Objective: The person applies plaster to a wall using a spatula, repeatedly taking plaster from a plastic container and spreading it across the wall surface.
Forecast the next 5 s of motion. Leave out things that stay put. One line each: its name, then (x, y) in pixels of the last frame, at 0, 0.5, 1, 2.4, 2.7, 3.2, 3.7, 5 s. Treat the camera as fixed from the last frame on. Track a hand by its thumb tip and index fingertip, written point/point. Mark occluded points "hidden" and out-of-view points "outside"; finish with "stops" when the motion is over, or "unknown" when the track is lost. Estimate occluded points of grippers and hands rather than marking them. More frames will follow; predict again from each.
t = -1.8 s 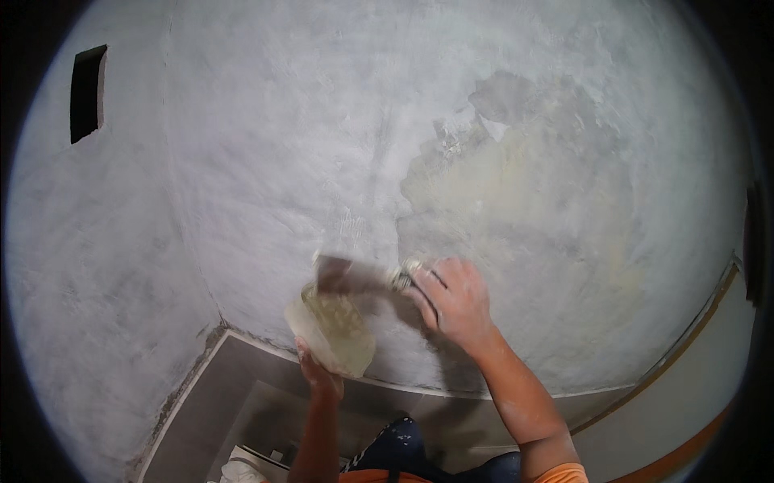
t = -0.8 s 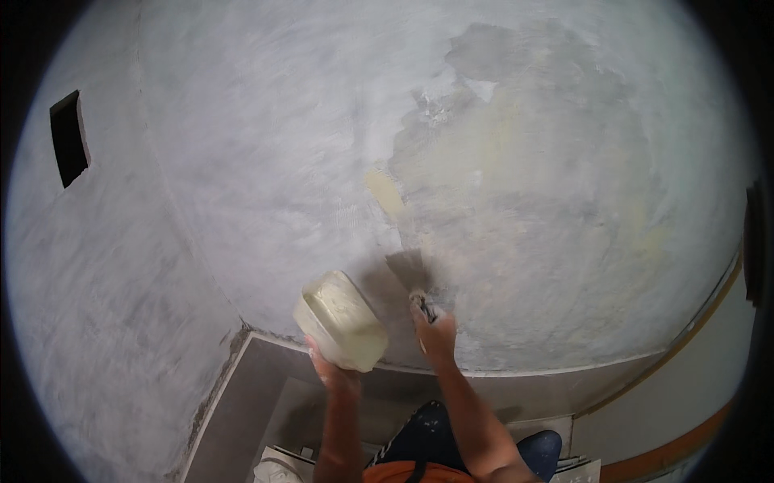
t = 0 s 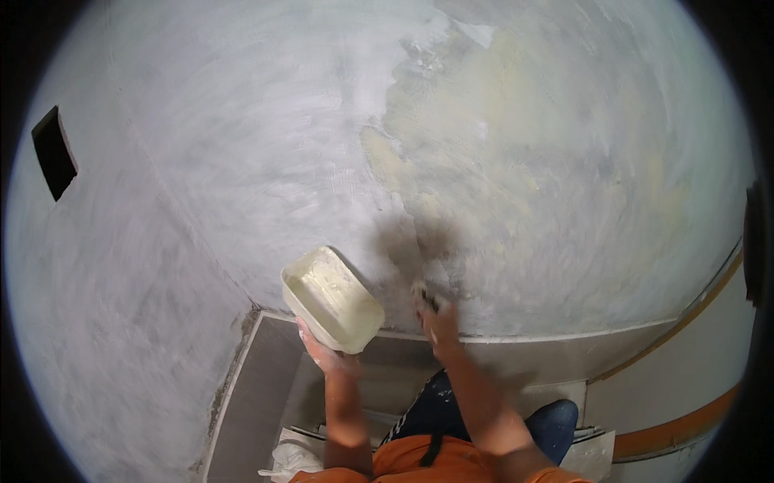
plastic plaster container: (333, 298) (323, 303) (324, 302) (331, 305) (344, 308) (361, 314) (423, 312) (426, 315)
metal spatula with black and red handle: (417, 280) (401, 227) (424, 288) (429, 312) (433, 285) (445, 323) (484, 333) (469, 346)
left hand: (296, 321)/(309, 297) (292, 324)/(302, 302) (318, 328)/(301, 303) (293, 323)/(308, 307) (307, 326)/(323, 308) (324, 326)/(344, 310) (383, 315)/(406, 306) (390, 326)/(400, 316)
right hand: (416, 298)/(415, 305) (398, 242)/(402, 263) (425, 306)/(430, 314) (426, 321)/(429, 323) (433, 303)/(433, 311) (445, 329)/(441, 347) (494, 333)/(480, 370) (481, 342)/(467, 378)

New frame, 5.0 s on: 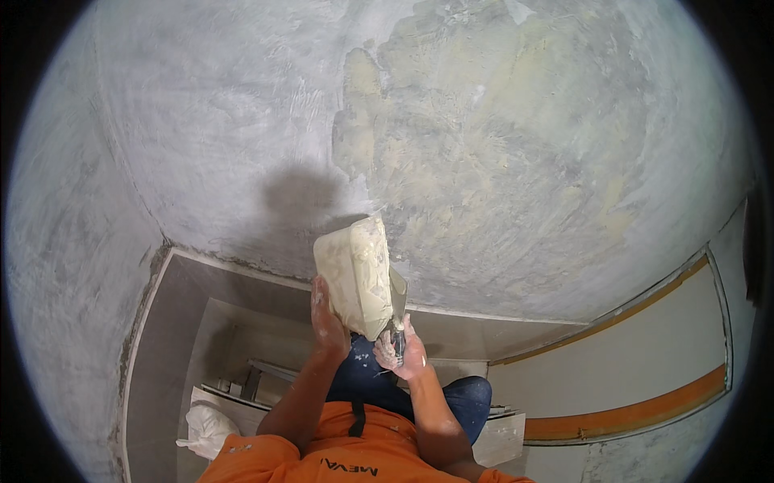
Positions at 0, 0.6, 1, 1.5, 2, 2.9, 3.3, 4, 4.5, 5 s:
plastic plaster container: (356, 274) (361, 281) (360, 284) (343, 271) (329, 264) (396, 249) (403, 260) (386, 275) (381, 277) (388, 272)
metal spatula with black and red handle: (398, 314) (399, 315) (399, 327) (399, 313) (432, 289) (431, 286) (436, 304) (456, 319) (442, 321) (421, 315)
left hand: (318, 281)/(326, 270) (322, 288)/(328, 274) (320, 285)/(339, 274) (302, 282)/(307, 265) (291, 278)/(298, 269) (348, 241)/(371, 238) (355, 259)/(378, 245) (368, 279)/(374, 259) (374, 289)/(368, 273) (345, 279)/(355, 263)
right hand: (410, 312)/(394, 348) (410, 312)/(395, 343) (411, 305)/(397, 333) (405, 328)/(399, 343) (432, 318)/(434, 309) (455, 327)/(459, 303) (463, 340)/(461, 320) (486, 328)/(485, 341) (465, 329)/(460, 345) (440, 326)/(436, 334)

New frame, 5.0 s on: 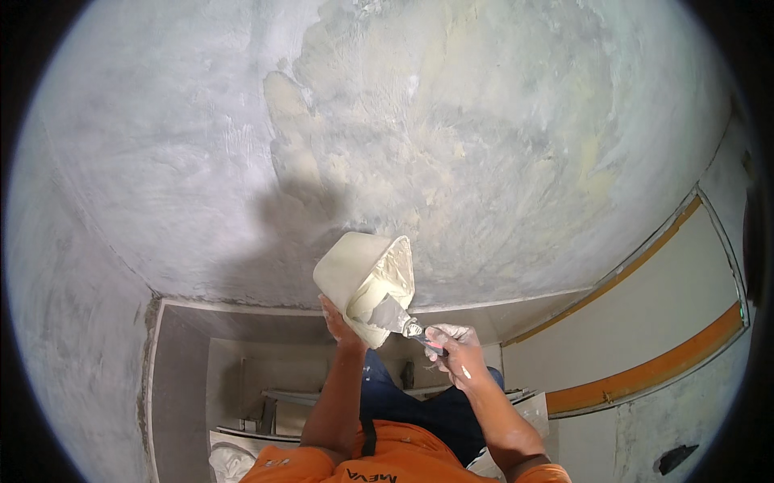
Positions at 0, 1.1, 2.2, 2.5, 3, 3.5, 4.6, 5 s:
plastic plaster container: (365, 284) (358, 264) (327, 268) (299, 237) (288, 175) (271, 168) (302, 186) (300, 186)
metal spatula with black and red handle: (404, 324) (425, 281) (397, 297) (337, 234) outside outside outside outside
left hand: (322, 302)/(330, 282) (318, 281)/(338, 261) (290, 287)/(313, 267) (248, 266)/(275, 233) (226, 210)/(262, 170) (210, 208)/(246, 169) (242, 239)/(269, 187) (240, 237)/(276, 185)
right hand: (426, 331)/(423, 340) (441, 307)/(445, 292) (428, 309)/(412, 309) (399, 253)/(396, 225) outside outside outside unknown

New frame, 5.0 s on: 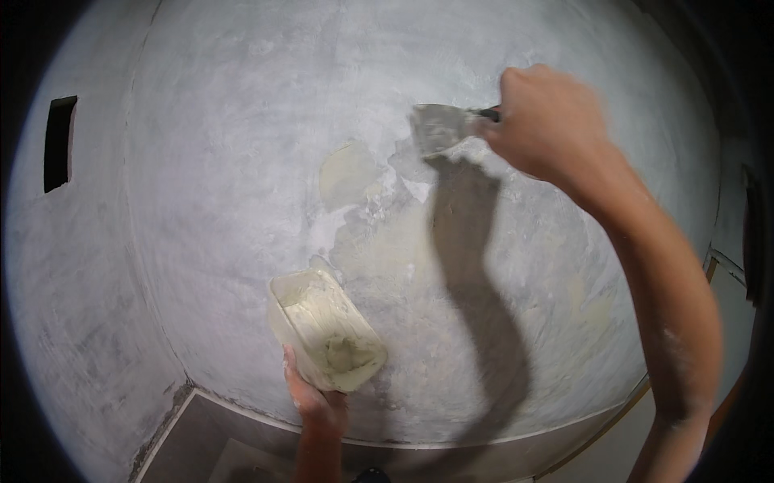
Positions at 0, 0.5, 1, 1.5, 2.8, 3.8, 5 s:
plastic plaster container: (325, 328) (337, 331) (331, 328) (331, 333) (335, 339) (338, 344) (335, 357)
metal spatula with black and red handle: (458, 123) (447, 161) (382, 174) (485, 183) (452, 150) (512, 300) (519, 379)
left hand: (285, 349)/(312, 325) (292, 351)/(316, 327) (284, 349)/(306, 329) (284, 350)/(305, 331) (287, 353)/(320, 333) (293, 349)/(324, 336) (297, 358)/(316, 346)
right hand: (495, 120)/(516, 121) (461, 177)/(501, 196) (406, 177)/(442, 187) (504, 193)/(536, 209) (468, 169)/(501, 206) (514, 310)/(505, 336) (510, 394)/(502, 410)

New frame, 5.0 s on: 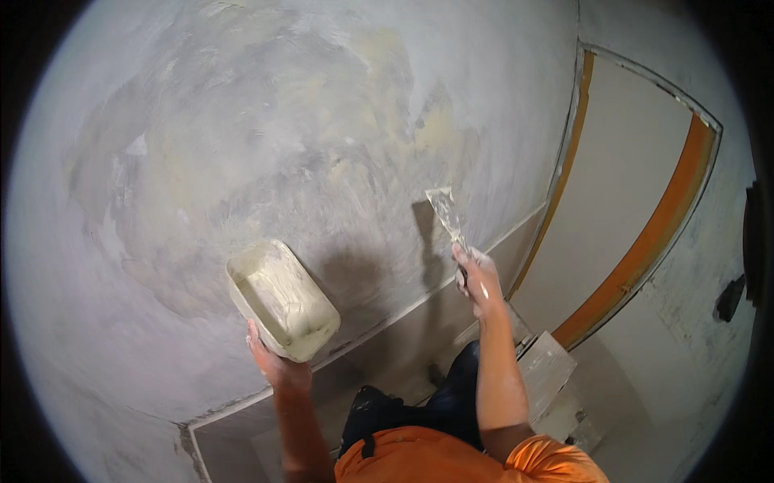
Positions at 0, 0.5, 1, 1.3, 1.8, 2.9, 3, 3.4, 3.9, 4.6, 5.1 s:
plastic plaster container: (283, 299) (289, 310) (289, 325) (283, 323) (269, 321) (359, 285) (355, 290) (340, 327) (296, 355) (276, 320) (266, 313)
metal spatula with black and red handle: (453, 229) (434, 222) (356, 312) (343, 351) (385, 336) (394, 330) (393, 325) (364, 337) (324, 361) (307, 331) (323, 291)
left hand: (255, 325)/(261, 302) (253, 326)/(272, 304) (259, 344)/(273, 327) (258, 343)/(270, 323) (245, 347)/(255, 323) (331, 294)/(343, 287) (327, 300)/(340, 292) (309, 342)/(328, 328) (272, 378)/(285, 364) (254, 348)/(265, 321) (237, 340)/(248, 318)
right hand: (453, 246)/(454, 262) (438, 236)/(427, 254) (369, 323)/(369, 326) (357, 360)/(359, 360) (400, 356)/(401, 349) (412, 342)/(407, 346) (411, 341)/(406, 345) (388, 353)/(384, 332) (355, 363)/(343, 356) (344, 332)/(325, 326) (357, 280)/(352, 271)

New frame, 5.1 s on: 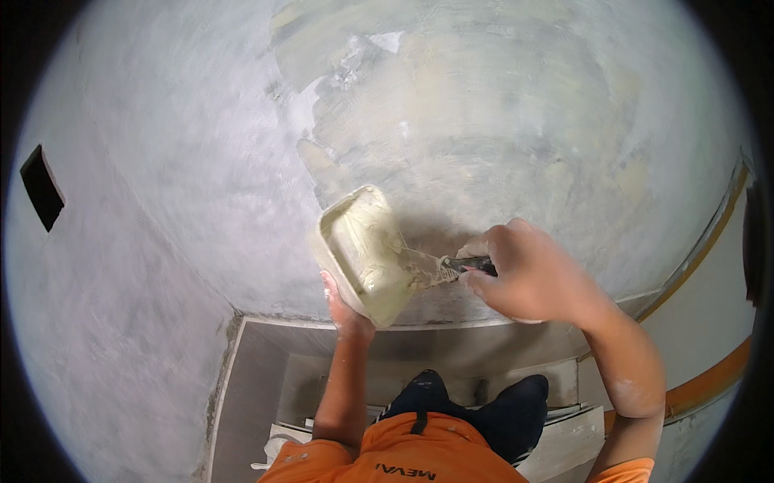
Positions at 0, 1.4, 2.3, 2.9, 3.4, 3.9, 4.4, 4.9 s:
plastic plaster container: (364, 256) (390, 179) (378, 173) (356, 177) (372, 170) (365, 175) (376, 169) (368, 165)
metal spatula with black and red handle: (438, 268) outside outside outside (602, 26) outside (639, 30) outside
left hand: (319, 271)/(343, 252) (334, 198)/(369, 168) (320, 197)/(352, 166) (305, 205)/(329, 175) (331, 218)/(347, 171) (310, 202)/(338, 172) (323, 202)/(350, 168) (322, 194)/(338, 167)
right hand: (482, 274)/(479, 260) outside outside outside/(523, 12) (613, 34)/(644, 50) outside (645, 41)/(670, 58) outside

